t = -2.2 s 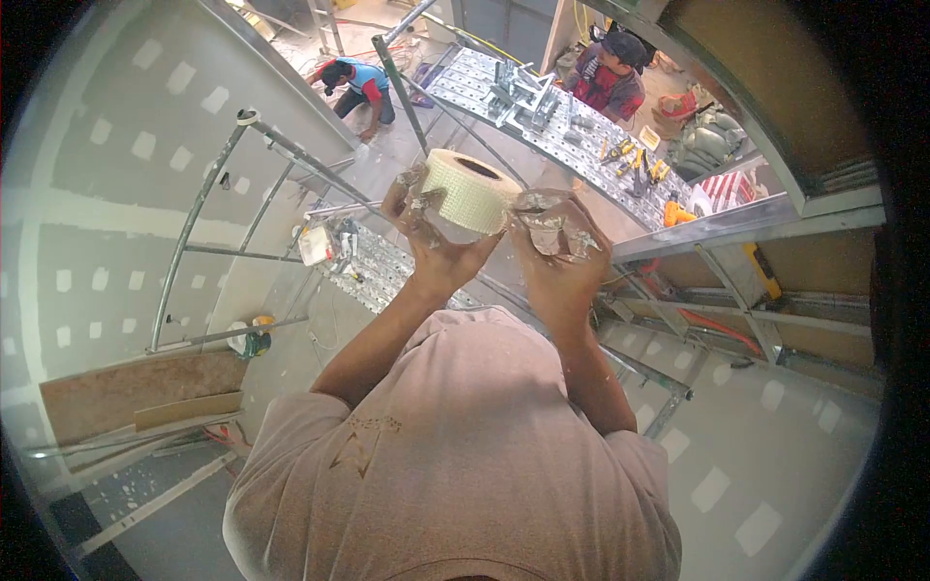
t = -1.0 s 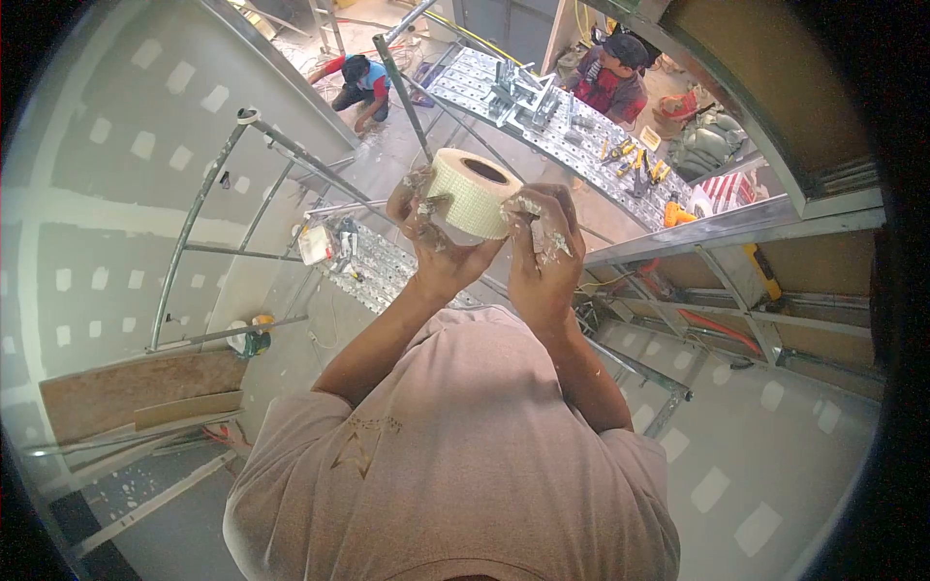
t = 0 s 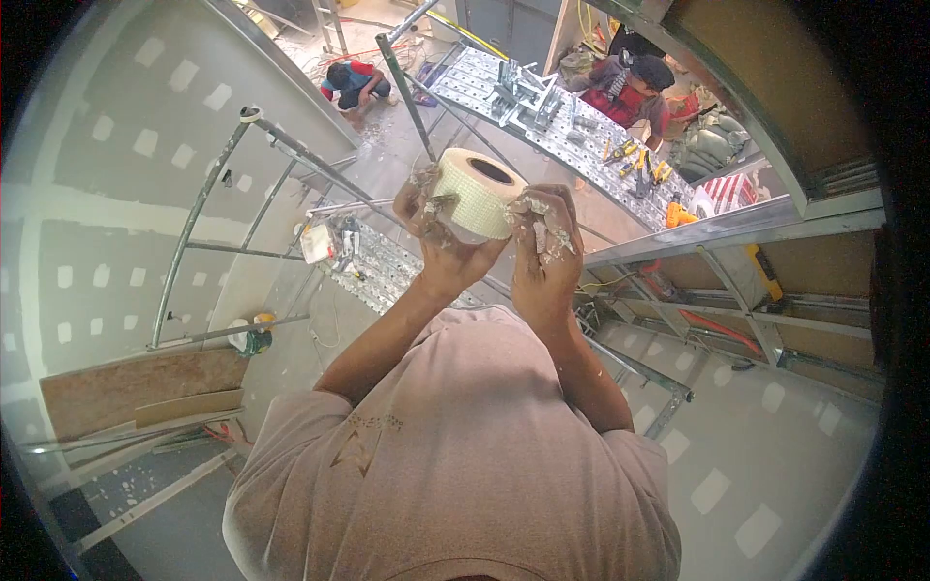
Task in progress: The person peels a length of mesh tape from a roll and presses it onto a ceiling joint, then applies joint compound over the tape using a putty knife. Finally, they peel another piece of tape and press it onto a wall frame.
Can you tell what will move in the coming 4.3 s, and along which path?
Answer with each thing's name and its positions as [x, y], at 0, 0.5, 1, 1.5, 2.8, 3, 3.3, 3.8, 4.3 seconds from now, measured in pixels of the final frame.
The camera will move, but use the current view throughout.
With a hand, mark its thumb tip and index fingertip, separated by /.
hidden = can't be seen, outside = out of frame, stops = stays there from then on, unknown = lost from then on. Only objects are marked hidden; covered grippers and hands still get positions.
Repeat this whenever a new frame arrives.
roll of mesh tape: [480, 192] [475, 190] [490, 214] [492, 239] [447, 182] [452, 184] [453, 186] [448, 197] [443, 202]
left hand: [515, 226]/[452, 187] [491, 221]/[460, 190] [495, 257]/[472, 171] [479, 289]/[486, 182] [417, 179]/[441, 160] [421, 183]/[443, 161] [424, 185]/[444, 163] [452, 226]/[415, 163] [461, 254]/[409, 168]
right hand: [517, 215]/[521, 205] [518, 221]/[519, 211] [532, 224]/[532, 205] [559, 194]/[555, 172] [709, 224]/[721, 211] [721, 228]/[734, 210] [719, 237]/[734, 218] [773, 246]/[803, 246] [829, 304]/[844, 307]

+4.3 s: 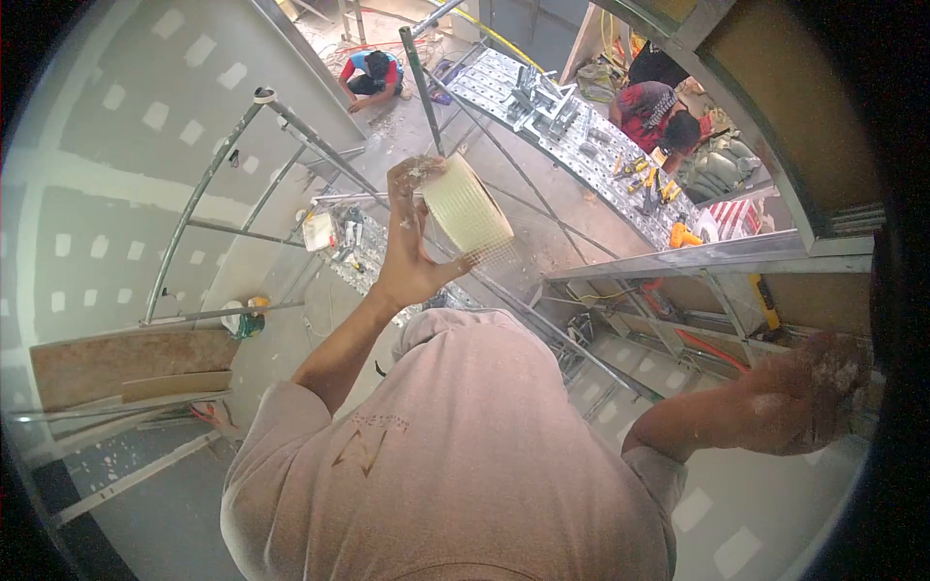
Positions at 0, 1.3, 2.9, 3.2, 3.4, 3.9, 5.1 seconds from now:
roll of mesh tape: [466, 205] [464, 212] [380, 190] [380, 207] [351, 211] [301, 192] [281, 167]
left hand: [478, 259]/[435, 166] [480, 262]/[446, 183] [351, 203]/[355, 163] [359, 211]/[369, 172] [315, 213]/[342, 190] [259, 193]/[296, 173] [241, 171]/[269, 152]
right hand: [829, 343]/[842, 347] [839, 431]/[853, 435] [773, 309]/[778, 304] [795, 345]/[799, 339] [791, 360]/[802, 351] [777, 377]/[782, 376] [658, 285]/[667, 268]

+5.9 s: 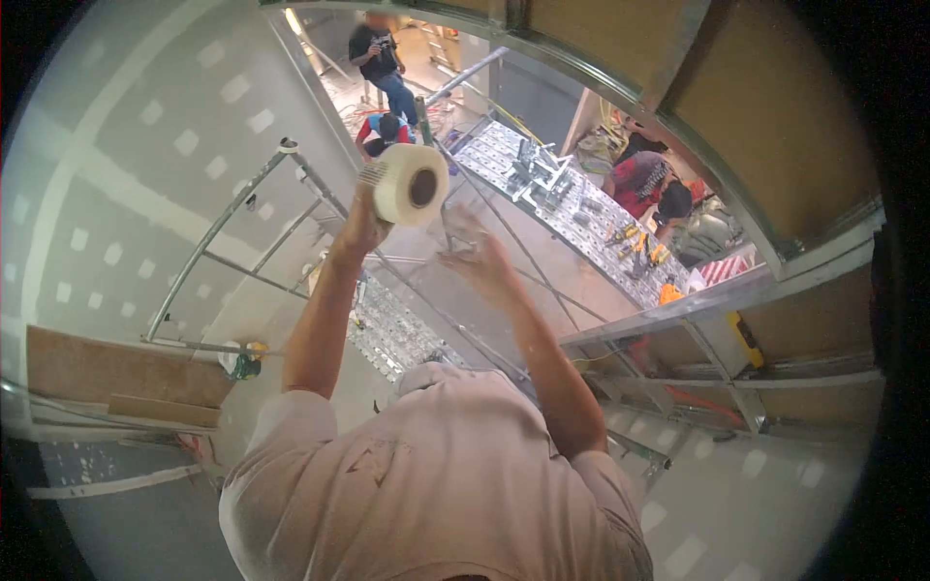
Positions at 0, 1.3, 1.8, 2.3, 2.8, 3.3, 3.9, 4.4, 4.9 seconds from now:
roll of mesh tape: [411, 184] [419, 232] [480, 298] [505, 346] [565, 340] [691, 354] [710, 358] [760, 401] [735, 342]
left hand: [364, 174]/[402, 157] [411, 226]/[422, 199] [473, 332]/[489, 265] [495, 372]/[515, 317] [554, 363]/[585, 323] [676, 375]/[712, 339] [695, 376]/[729, 343] [740, 413]/[776, 393] [717, 364]/[758, 322]
right hand: [460, 246]/[471, 223] [653, 307]/[671, 292] [514, 306]/[514, 297] [555, 317]/[545, 318] [618, 342]/[609, 340] [730, 359]/[730, 358] [737, 359]/[742, 361] [759, 412]/[764, 402] [761, 344]/[763, 336]

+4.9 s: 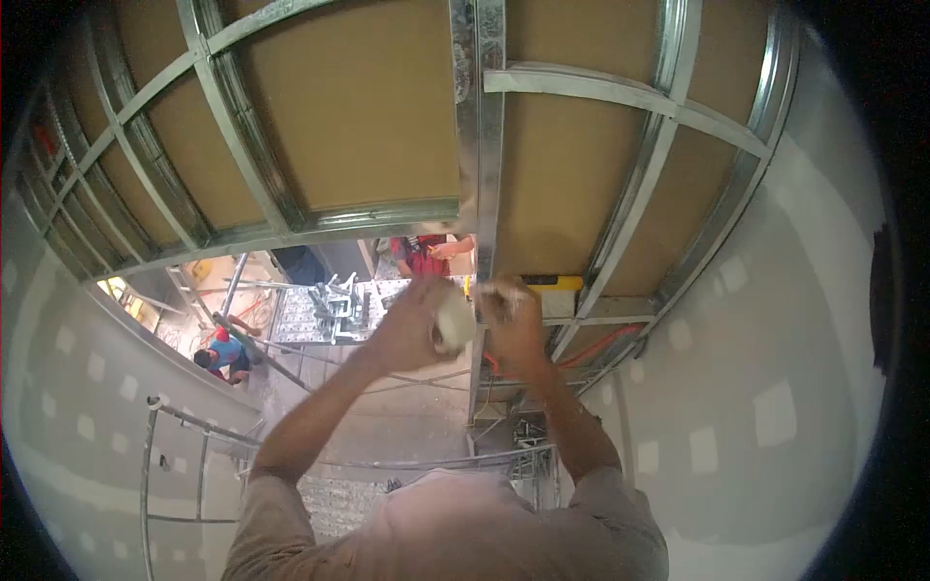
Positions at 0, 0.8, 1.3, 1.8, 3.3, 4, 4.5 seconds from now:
roll of mesh tape: [452, 321] [492, 142] [579, 138] [578, 126] [197, 403] [302, 425] [311, 449]
left hand: [457, 349]/[456, 287] [490, 173]/[489, 101] [605, 168]/[566, 109] [602, 157]/[561, 101] [226, 413]/[178, 401] [317, 429]/[280, 410] [319, 456]/[295, 423]
right hand: [479, 296]/[480, 288] [518, 115]/[518, 111] [598, 107]/[599, 96] [593, 91]/[593, 76] [407, 428]/[395, 426] [383, 413]/[366, 403] [394, 366]/[382, 348]

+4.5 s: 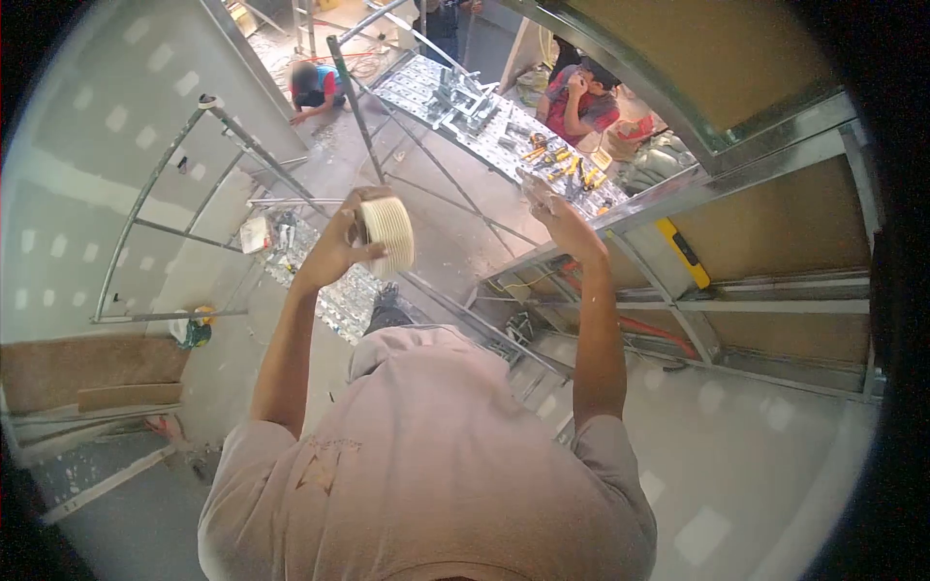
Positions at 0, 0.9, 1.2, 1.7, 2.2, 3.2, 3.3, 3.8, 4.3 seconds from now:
roll of mesh tape: [387, 235] [477, 210] [480, 204] [480, 203] [474, 202] [518, 190] stops
left hand: [392, 249]/[386, 194] [440, 229]/[448, 208] [435, 215]/[446, 200] [429, 212]/[430, 209] [417, 202]/[417, 191] [424, 206]/[424, 203] [427, 202]/[433, 197] [448, 188]/[448, 189] [454, 201]/[448, 205]
right hand: [530, 208]/[528, 180] [494, 237]/[485, 221] [491, 237]/[488, 214] [475, 246]/[487, 214] [451, 245]/[480, 210] [492, 234]/[518, 201] [492, 237]/[518, 204] stops

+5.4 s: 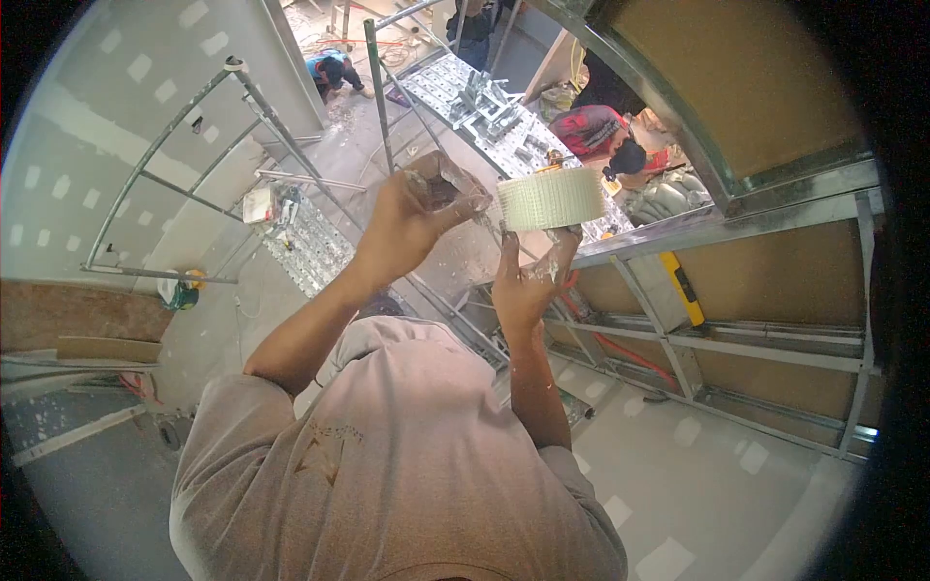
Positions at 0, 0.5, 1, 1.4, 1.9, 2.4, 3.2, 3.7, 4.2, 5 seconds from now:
roll of mesh tape: [549, 199] [545, 199] [537, 192] [533, 188] [526, 186] [522, 180] [483, 227] [496, 238] [499, 244] [495, 247]
left hand: [476, 204]/[475, 190] [483, 202]/[480, 191] [479, 200]/[473, 192] [472, 195]/[464, 191] [464, 189]/[462, 179] [461, 190]/[455, 180] [424, 208]/[442, 182] [417, 201]/[424, 194] [413, 202]/[411, 197] [445, 230]/[449, 206]
right hand: [508, 236]/[538, 220] [503, 235]/[532, 219] [499, 232]/[526, 218] [490, 227]/[516, 212] [493, 223]/[513, 206] [494, 224]/[509, 202] [494, 258]/[515, 207] [494, 274]/[515, 223] [516, 237]/[512, 227] [512, 247]/[506, 229]

